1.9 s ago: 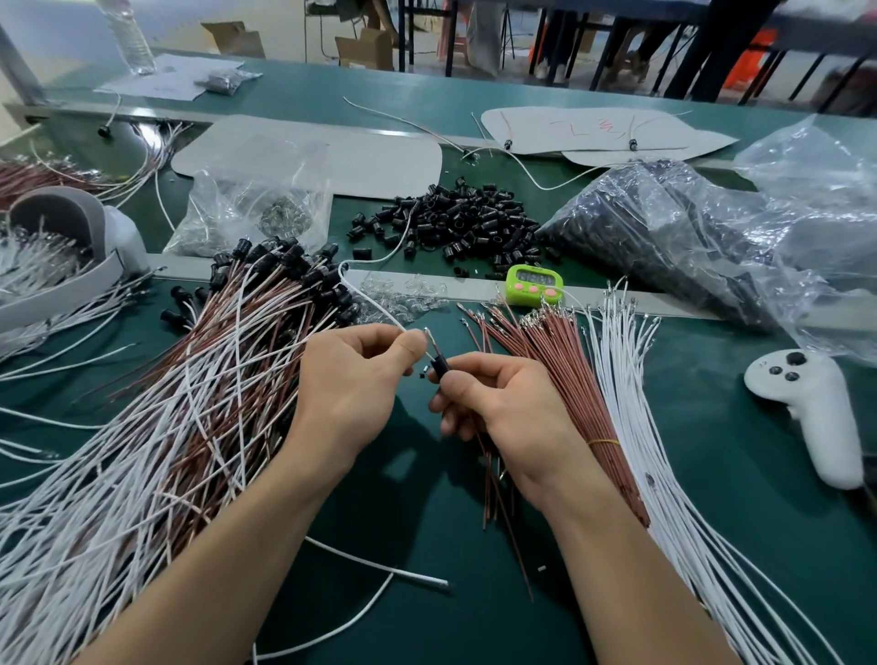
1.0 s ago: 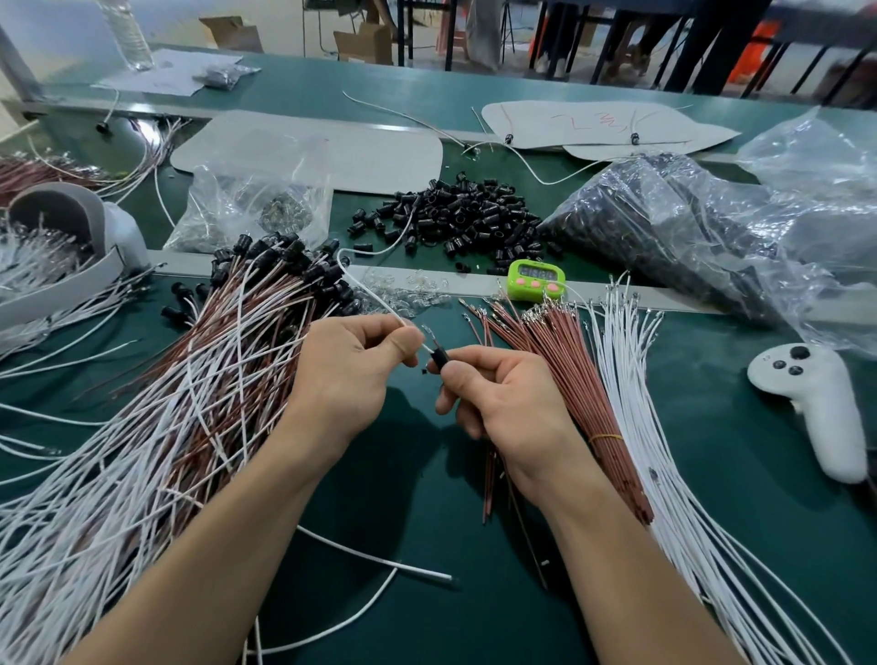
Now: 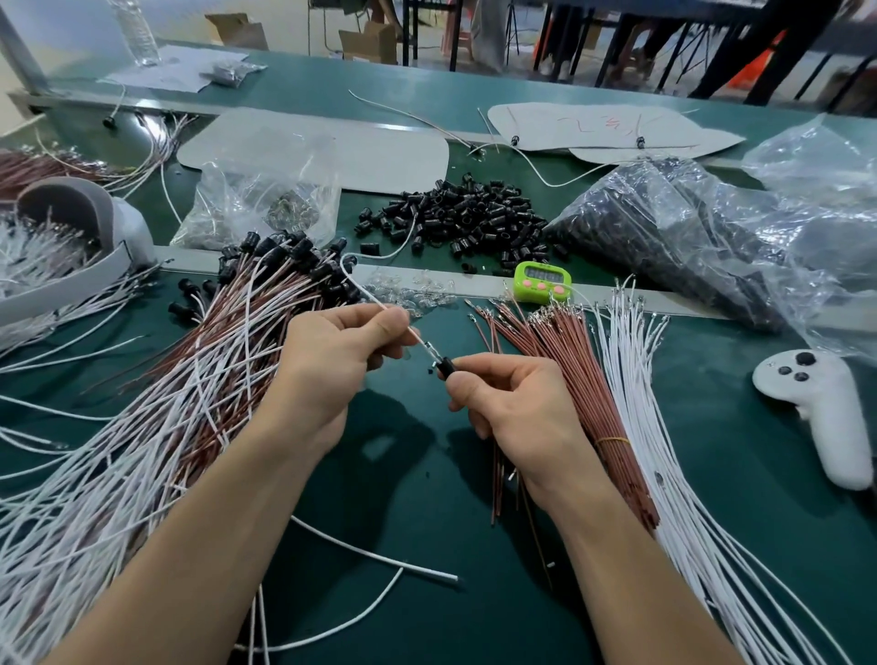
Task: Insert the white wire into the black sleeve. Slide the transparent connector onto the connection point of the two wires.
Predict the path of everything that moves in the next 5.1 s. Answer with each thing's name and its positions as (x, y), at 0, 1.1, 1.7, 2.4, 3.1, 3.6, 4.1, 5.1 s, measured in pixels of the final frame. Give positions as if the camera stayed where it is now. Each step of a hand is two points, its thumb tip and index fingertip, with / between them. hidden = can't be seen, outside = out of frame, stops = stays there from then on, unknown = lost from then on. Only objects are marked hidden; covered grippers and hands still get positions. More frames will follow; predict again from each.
white wire: (343, 261) (335, 259) (344, 259) (356, 267) (349, 285) (350, 286) (460, 269) (556, 296)
brown wire: (525, 500) (532, 495) (528, 507) (531, 494) (524, 473) (514, 471) (480, 458) (418, 471)
left hand: (404, 317)/(407, 328) (420, 337)/(425, 330) (441, 355)/(445, 344) (437, 353)/(442, 363) (432, 339)/(432, 332) (457, 375)/(463, 359) (468, 387)/(483, 380) (480, 383)/(482, 340)
right hand: (443, 378)/(438, 367) (454, 364)/(449, 363) (445, 375)/(441, 369) (452, 368)/(444, 361) (465, 365)/(461, 366) (452, 377)/(450, 369) (492, 320)/(491, 314) (494, 347)/(499, 343)

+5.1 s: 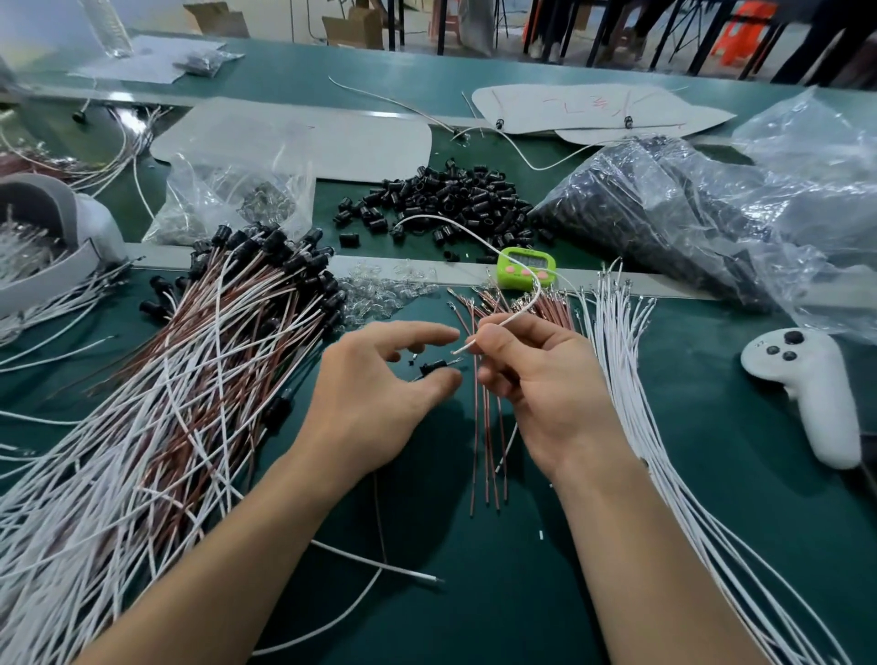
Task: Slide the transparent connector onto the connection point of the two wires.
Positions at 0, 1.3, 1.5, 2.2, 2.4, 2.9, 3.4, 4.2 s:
black sleeve: (433, 367) (433, 367) (433, 367) (433, 367) (433, 367) (433, 367) (436, 353) (451, 352)
white wire: (534, 281) (545, 275) (550, 280) (568, 298) (560, 301) (564, 299) (566, 299) (561, 283)
brown wire: (375, 487) (375, 487) (375, 487) (375, 487) (375, 487) (375, 487) (331, 512) hidden
left hand: (460, 374)/(460, 330) (430, 355)/(432, 362) (431, 351)/(433, 357) (375, 323)/(374, 341) (448, 356)/(445, 324) (416, 326)/(430, 334) (439, 363)/(443, 347) (448, 371)/(457, 320)
right hand: (473, 336)/(477, 332) (454, 344)/(458, 342) (456, 340)/(460, 337) (493, 324)/(492, 324) (480, 331)/(481, 331) (488, 328)/(490, 328) (490, 332)/(494, 331) (481, 333)/(485, 332)

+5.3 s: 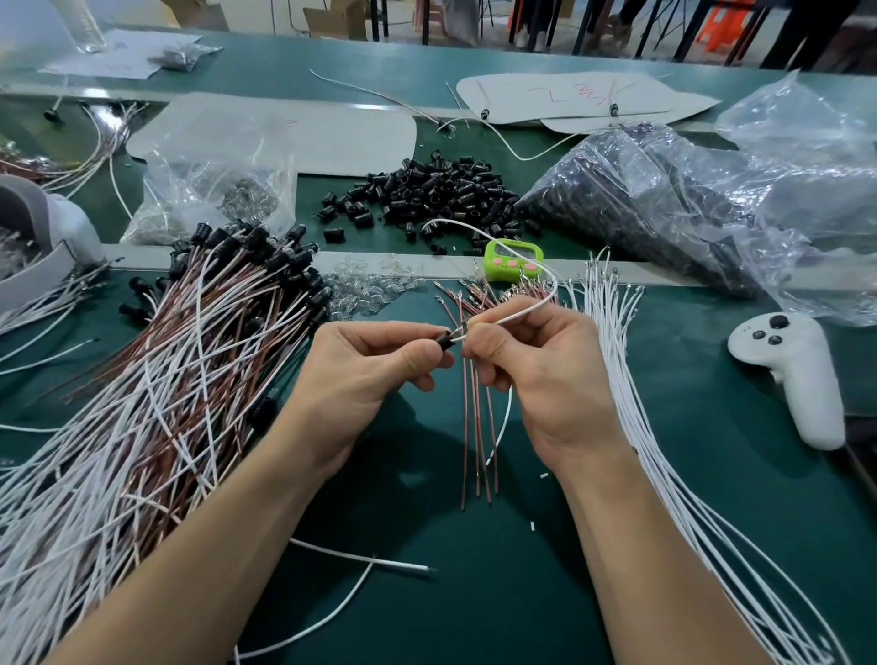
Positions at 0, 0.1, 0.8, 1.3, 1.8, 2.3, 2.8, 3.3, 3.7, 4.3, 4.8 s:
black sleeve: (444, 340) (443, 346) (441, 354) (445, 347) (443, 347) (438, 342) (428, 329) (401, 319) (407, 323) stops
white wire: (554, 281) (553, 280) (552, 272) (553, 282) (553, 281) (550, 281) (581, 282) (695, 324) hidden hidden hidden
white wire: (510, 398) (510, 398) (510, 398) (510, 398) (510, 398) (510, 398) (510, 398) (510, 398) (510, 398) (510, 398) (534, 306)
brown wire: hidden hidden hidden hidden hidden hidden (308, 505) (367, 458) (359, 462) (353, 459) (353, 469)
left hand: (439, 352)/(446, 338) (443, 356)/(448, 339) (452, 383)/(442, 341) (453, 350)/(438, 328) (457, 366)/(442, 340) (451, 360)/(438, 334) (426, 342)/(422, 324) (389, 318)/(403, 329) (398, 327)/(407, 336) stops
right hand: (463, 335)/(469, 333) (464, 337)/(470, 334) (461, 339)/(467, 339) (463, 331)/(470, 343) (461, 329)/(467, 340) (457, 330)/(466, 343) (496, 311)/(507, 318) (715, 403)/(717, 451) (623, 363)/(663, 408) (510, 391)/(511, 378) (526, 391)/(547, 378)

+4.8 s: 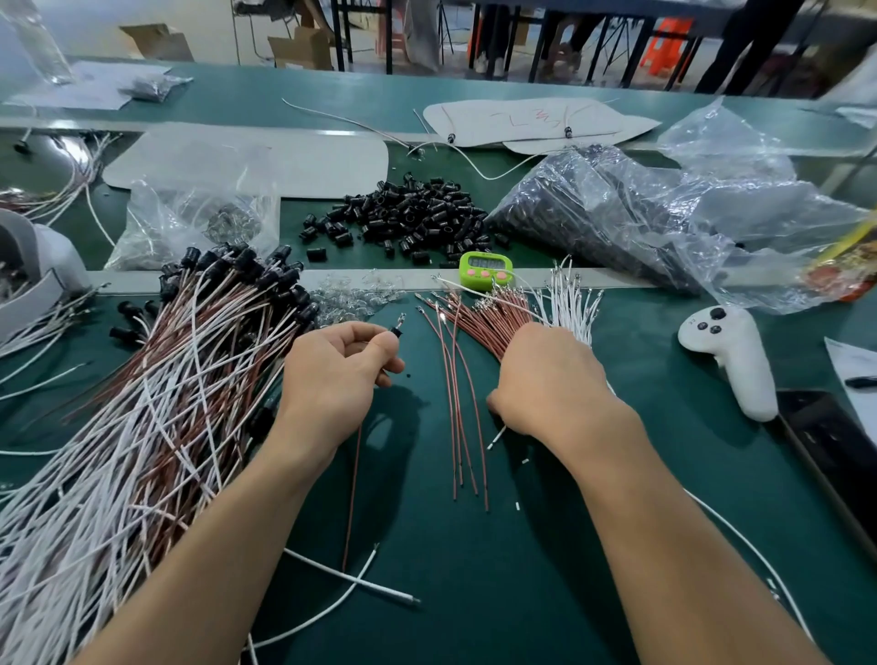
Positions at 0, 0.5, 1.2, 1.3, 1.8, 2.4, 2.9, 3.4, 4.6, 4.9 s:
black sleeve: (395, 333) (390, 332) (387, 329) (388, 328) (389, 331) (403, 339) (411, 340) (399, 334) stops
white wire: (507, 304) (498, 371) (538, 224) (521, 215) (482, 280) (479, 290) (477, 299) (478, 305) (489, 294) (494, 299)
left hand: (386, 335)/(392, 343) (384, 335)/(390, 341) (379, 332)/(388, 341) (377, 329)/(386, 338) (393, 345)/(388, 335) (406, 353)/(406, 334) (411, 349)/(412, 333) (409, 348)/(395, 322) (406, 343)/(399, 329) (409, 344)/(400, 319)
right hand: (505, 386)/(523, 372) (537, 407)/(528, 391) (551, 248)/(541, 245) (528, 244)/(513, 232) (444, 293)/(457, 285) (423, 321)/(438, 317) (421, 323)/(429, 322) (413, 329)/(429, 324) (454, 310)/(454, 308) (436, 319)/(442, 317)

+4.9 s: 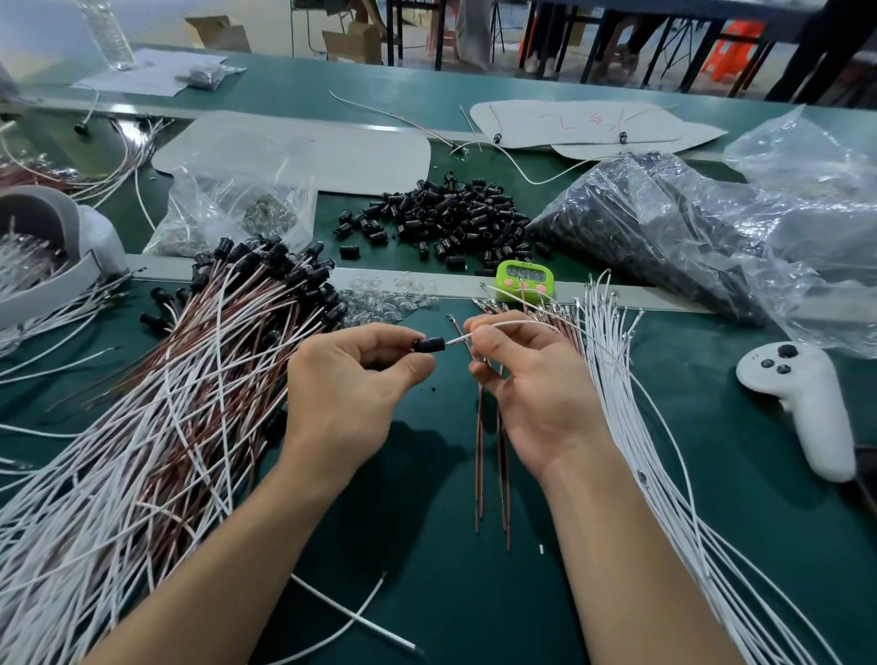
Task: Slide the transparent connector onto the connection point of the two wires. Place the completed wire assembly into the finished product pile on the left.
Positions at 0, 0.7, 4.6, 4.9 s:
black sleeve: (429, 346) (435, 348) (471, 334) (446, 338)
white wire: (537, 324) (531, 327) (393, 458) (392, 477)
brown wire: hidden hidden (479, 498) (451, 490)
left hand: (436, 358)/(428, 331) (439, 363)/(431, 345) (296, 308)/(342, 362) (431, 375)/(437, 381)
right hand: (467, 333)/(474, 333) (453, 333)/(460, 335) (474, 327)/(456, 322) (442, 341)/(434, 325)

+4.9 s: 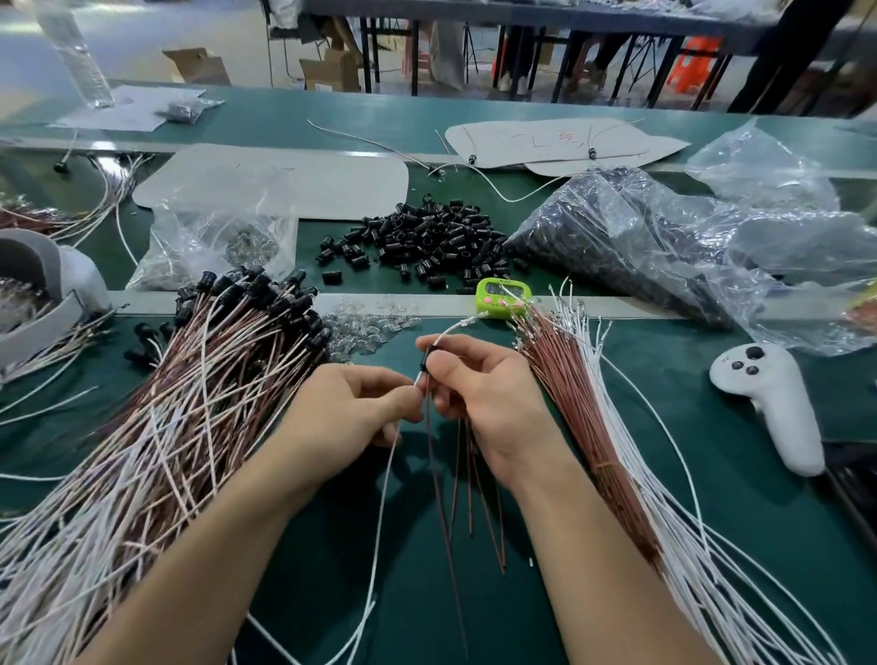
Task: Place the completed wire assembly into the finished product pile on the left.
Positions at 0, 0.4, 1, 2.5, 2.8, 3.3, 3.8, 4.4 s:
black sleeve: (429, 359) (434, 341) (400, 374) (395, 372) (397, 376) (396, 381) stops
white wire: (382, 500) (398, 508) (432, 522) (413, 530) (385, 533) (377, 539) (378, 540) (371, 540)
brown wire: (441, 510) (439, 487) (438, 488) (427, 495) (424, 508) (424, 508) (430, 516) (413, 516)
left hand: (416, 397)/(423, 402) (429, 419)/(421, 437) (394, 377)/(403, 355) (389, 362)/(397, 351) (390, 360)/(397, 351) (387, 369)/(393, 359) (386, 372)/(390, 365) (394, 372)/(398, 361)
right hand: (426, 362)/(417, 348) (420, 369)/(434, 344) (398, 391)/(393, 374) (395, 394)/(390, 394) (388, 395)/(385, 387) (389, 400)/(386, 398) (385, 404)/(386, 400) (387, 401)/(388, 416)

